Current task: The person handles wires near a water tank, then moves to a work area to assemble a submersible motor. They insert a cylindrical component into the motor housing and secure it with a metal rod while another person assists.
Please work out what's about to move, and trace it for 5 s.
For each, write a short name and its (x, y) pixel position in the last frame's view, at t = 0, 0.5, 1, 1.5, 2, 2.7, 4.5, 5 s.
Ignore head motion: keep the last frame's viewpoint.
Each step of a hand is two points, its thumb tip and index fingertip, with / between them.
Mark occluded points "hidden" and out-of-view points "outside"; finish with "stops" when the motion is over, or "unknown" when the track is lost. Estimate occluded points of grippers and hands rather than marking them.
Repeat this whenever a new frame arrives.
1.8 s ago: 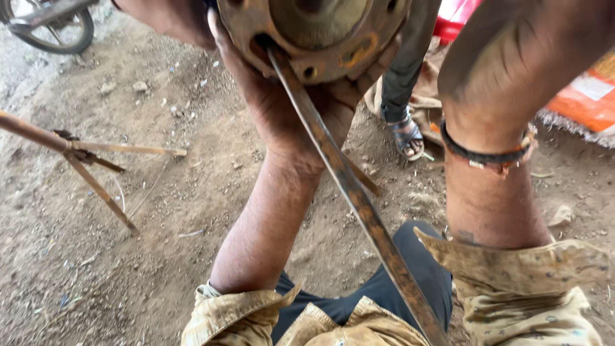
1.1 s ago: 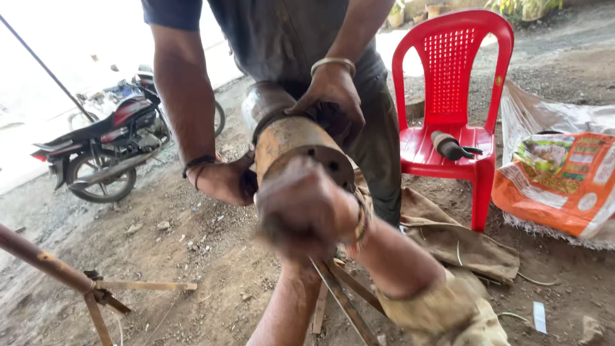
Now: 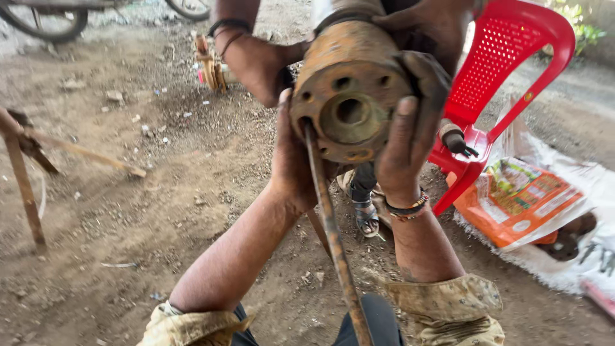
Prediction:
rusty cylindrical motor end housing: (352, 94) (312, 81) (279, 78) (287, 83) (282, 83) (286, 86) (348, 142) (340, 125)
left hand: (279, 95)/(341, 92) (255, 78)/(309, 72) (238, 89)/(257, 60) (224, 79)/(256, 49) (231, 78)/(261, 46) (230, 74)/(264, 45) unknown
right hand: (410, 101)/(408, 68) (347, 90)/(356, 58) (310, 87)/(330, 48) (343, 101)/(353, 76) (265, 21)/outside (311, 77)/outside (420, 146)/(430, 126) (399, 172)/(393, 158)

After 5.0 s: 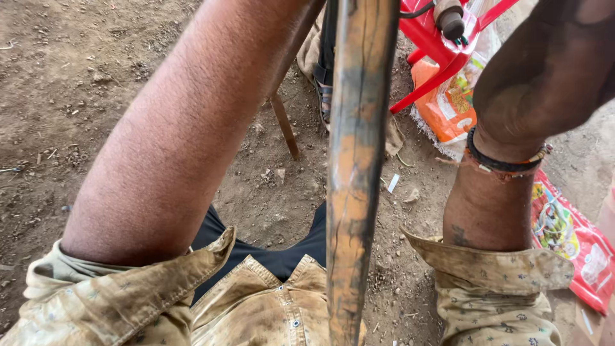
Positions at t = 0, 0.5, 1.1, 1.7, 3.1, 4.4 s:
right hand: (552, 45)/(558, 14) outside unknown

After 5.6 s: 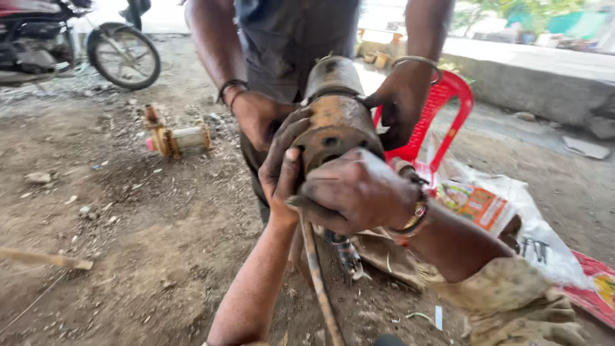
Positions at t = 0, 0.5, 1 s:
rusty cylindrical motor end housing: (338, 136) (338, 156) (343, 156)
left hand: (291, 146)/(304, 117) (293, 151)/(305, 121) (310, 154)/(309, 115)
right hand: (294, 231)/(321, 218) (387, 179)/(386, 166) (413, 143)/(400, 112)

